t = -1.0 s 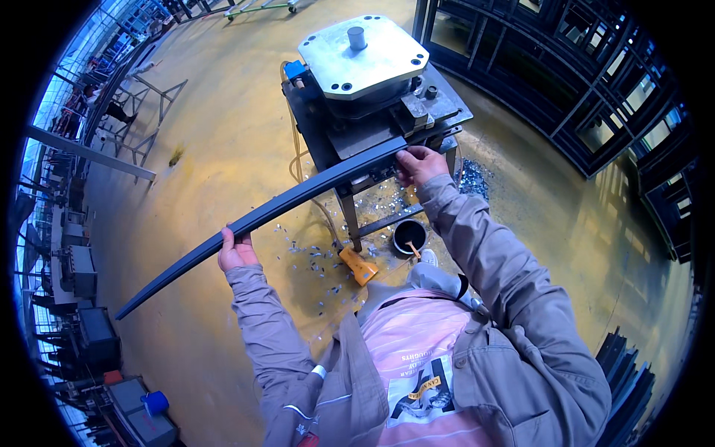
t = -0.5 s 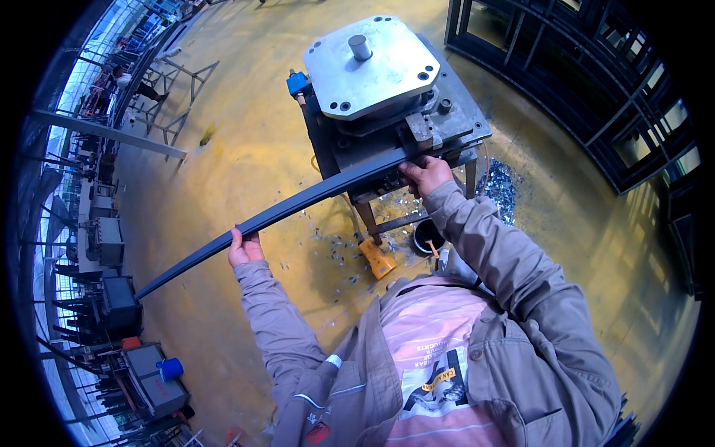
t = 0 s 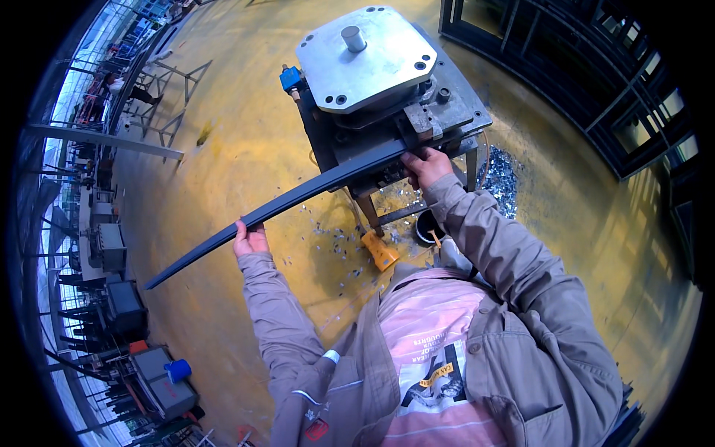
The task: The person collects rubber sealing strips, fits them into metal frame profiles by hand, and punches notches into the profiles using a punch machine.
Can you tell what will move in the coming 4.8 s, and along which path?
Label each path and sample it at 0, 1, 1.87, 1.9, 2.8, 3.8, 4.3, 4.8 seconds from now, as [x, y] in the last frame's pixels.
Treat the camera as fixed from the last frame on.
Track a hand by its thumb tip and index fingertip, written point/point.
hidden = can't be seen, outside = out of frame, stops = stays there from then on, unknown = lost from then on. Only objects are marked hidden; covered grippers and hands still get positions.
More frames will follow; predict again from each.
long dark grey metal frame profile: [281, 203] [290, 200] [307, 191] [313, 188] [339, 176] [353, 172] [388, 151] [454, 117]
left hand: [228, 221]/[231, 216] [225, 222]/[230, 217] [259, 205]/[265, 200] [264, 202]/[271, 197] [260, 203]/[266, 204] [279, 205]/[289, 209] [358, 162]/[375, 169] [374, 151]/[386, 163]
right hand: [394, 155]/[397, 161] [390, 157]/[389, 159] [445, 134]/[442, 137] [451, 132]/[448, 135] [443, 127]/[435, 144] [500, 109]/[494, 126] [529, 87]/[530, 100] [534, 84]/[534, 100]

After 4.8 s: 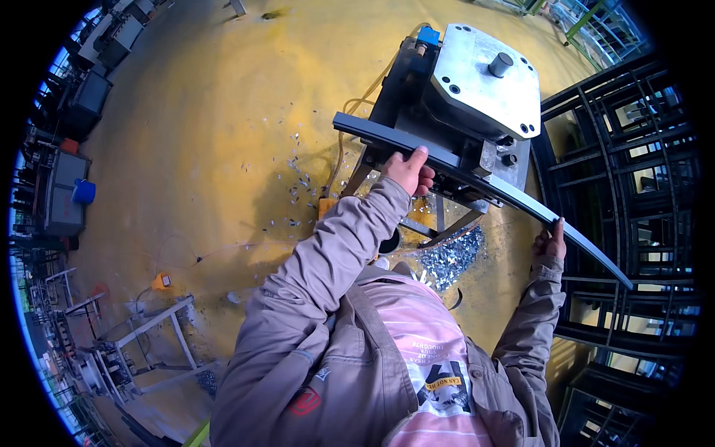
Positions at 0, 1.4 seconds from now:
long dark grey metal frame profile: [489, 182] [533, 210]

